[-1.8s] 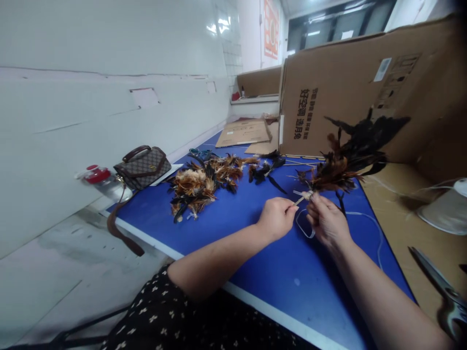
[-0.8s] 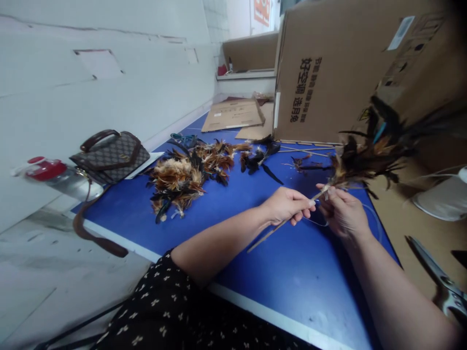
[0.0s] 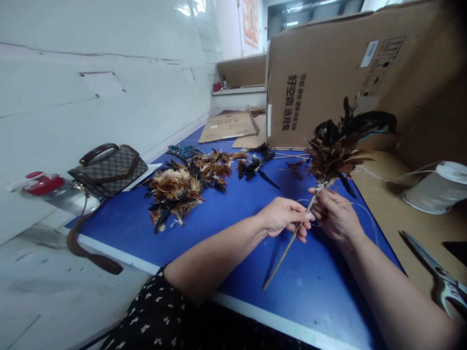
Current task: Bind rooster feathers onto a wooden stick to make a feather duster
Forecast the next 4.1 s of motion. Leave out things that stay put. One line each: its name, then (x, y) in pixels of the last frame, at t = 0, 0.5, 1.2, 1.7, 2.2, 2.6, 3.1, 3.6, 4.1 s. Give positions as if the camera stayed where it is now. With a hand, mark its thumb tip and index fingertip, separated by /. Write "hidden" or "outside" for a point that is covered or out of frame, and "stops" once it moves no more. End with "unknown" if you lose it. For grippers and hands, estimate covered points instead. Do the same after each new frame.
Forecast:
feather duster on a wooden stick: (328, 173) (320, 176) (319, 181) (313, 182) (318, 177) (319, 176) (313, 177) (313, 179) (327, 180)
white binding string: (364, 208) (363, 208) (359, 209) (356, 207) (357, 209) (357, 208) (356, 209) (355, 207) (320, 221)
left hand: (321, 217)/(310, 220) (317, 216)/(306, 220) (317, 219)/(313, 226) (325, 232)/(326, 234) (327, 228)/(310, 228) (319, 225)/(304, 223) (326, 223)/(307, 226) (323, 227)/(321, 236) (321, 221)/(306, 229)
right hand: (318, 192)/(309, 191) (316, 193)/(308, 198) (315, 195)/(307, 196) (313, 193)/(306, 198) (317, 190)/(309, 193) (316, 190)/(307, 195) (311, 191)/(306, 199) (313, 192)/(308, 199) (320, 195)/(318, 200)

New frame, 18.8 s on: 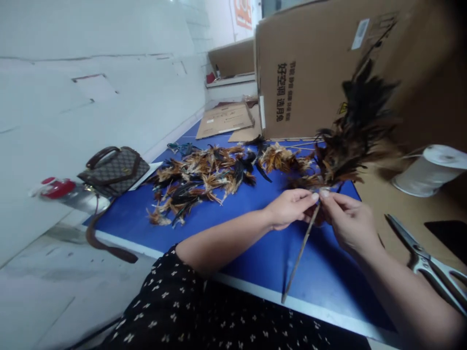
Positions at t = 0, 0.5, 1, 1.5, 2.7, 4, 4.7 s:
feather duster on a wooden stick: (331, 176) (264, 175) (261, 181) (242, 174) (254, 181) (248, 178) (247, 179)
white binding string: hidden (319, 202) (318, 198) (267, 189) (307, 194) (265, 196) (265, 197)
brown feather tuft: hidden (306, 183) (306, 183) (291, 181) (248, 174) hidden hidden
golden-brown feather tuft: hidden hidden hidden hidden hidden (293, 164) (267, 182)
left hand: (326, 194)/(322, 203) (265, 185)/(267, 187) (259, 192)/(260, 195) (247, 182)/(244, 188) (251, 186)/(253, 195) (248, 189)/(245, 194) (247, 189)/(247, 192)
right hand: (322, 193)/(314, 200) (256, 187)/(263, 197) (253, 196)/(259, 207) (294, 182)/(287, 178) (253, 174)/(263, 183) (294, 171)/(296, 173) (267, 184)/(274, 185)

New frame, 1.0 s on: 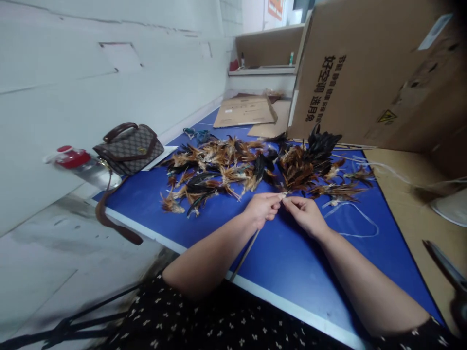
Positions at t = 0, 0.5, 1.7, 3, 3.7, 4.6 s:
feather duster on a wooden stick: (290, 184) (271, 172) (284, 183) (276, 178) (275, 179) (287, 186)
white binding string: (361, 214) (297, 194) (351, 208) (293, 200) (293, 202) (364, 206)
brown feather tuft: (339, 193) (318, 188) (283, 174) hidden hidden hidden
golden-brown feather tuft: hidden hidden hidden (325, 170) (298, 186) (294, 187)
left hand: (287, 196)/(285, 198) (275, 182)/(270, 188) (278, 188)/(280, 198) (274, 189)/(271, 195) (273, 189)/(274, 193) (283, 197)/(283, 197)
right hand: (282, 199)/(283, 210) (321, 189)/(312, 184) (287, 176)/(294, 186) (326, 178)/(327, 181) (299, 189)/(304, 190) (290, 191)/(291, 191)

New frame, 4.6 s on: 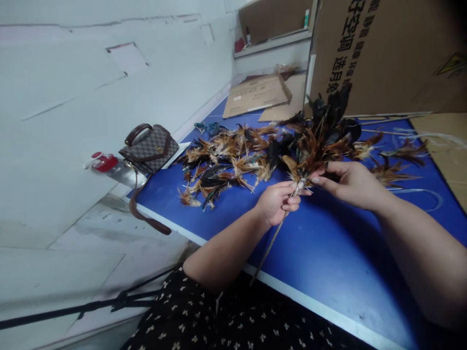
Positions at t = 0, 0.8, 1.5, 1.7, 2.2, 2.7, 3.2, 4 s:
feather duster on a wooden stick: (306, 173) (303, 171) (295, 166) (290, 164) (294, 165) (303, 169) stops
white binding string: (416, 192) (420, 190) (405, 192) (408, 192) (414, 194) (414, 194) (415, 195) (419, 195)
left hand: (301, 186)/(301, 186) (298, 187)/(295, 190) (292, 182)/(292, 185) (289, 181)/(287, 184) (291, 180)/(289, 183) (297, 187)/(304, 185) (299, 188)/(303, 186) (297, 186)/(296, 187)
right hand: (309, 178)/(311, 179) (307, 171)/(310, 169) (304, 177)/(313, 178) (306, 176)/(308, 174) (303, 183)/(302, 175) (302, 175)/(304, 181) (301, 179)/(302, 183) (299, 188)/(303, 190)

